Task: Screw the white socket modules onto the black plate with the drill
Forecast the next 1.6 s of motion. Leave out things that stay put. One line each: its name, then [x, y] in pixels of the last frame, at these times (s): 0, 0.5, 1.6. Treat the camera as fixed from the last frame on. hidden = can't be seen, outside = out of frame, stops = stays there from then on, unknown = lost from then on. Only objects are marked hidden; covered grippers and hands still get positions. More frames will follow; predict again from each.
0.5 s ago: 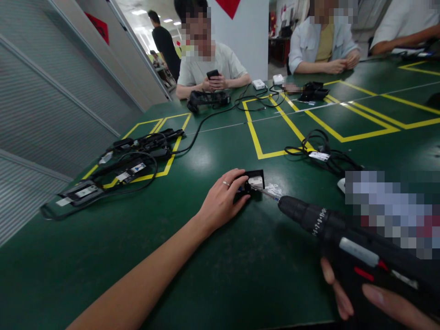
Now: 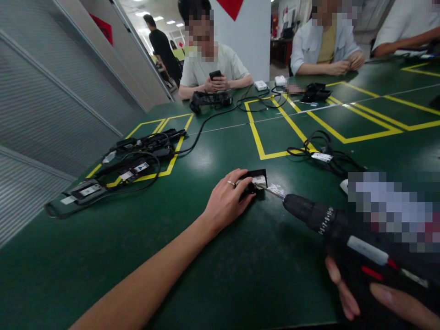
black cordless drill: hidden [373, 245] [295, 229]

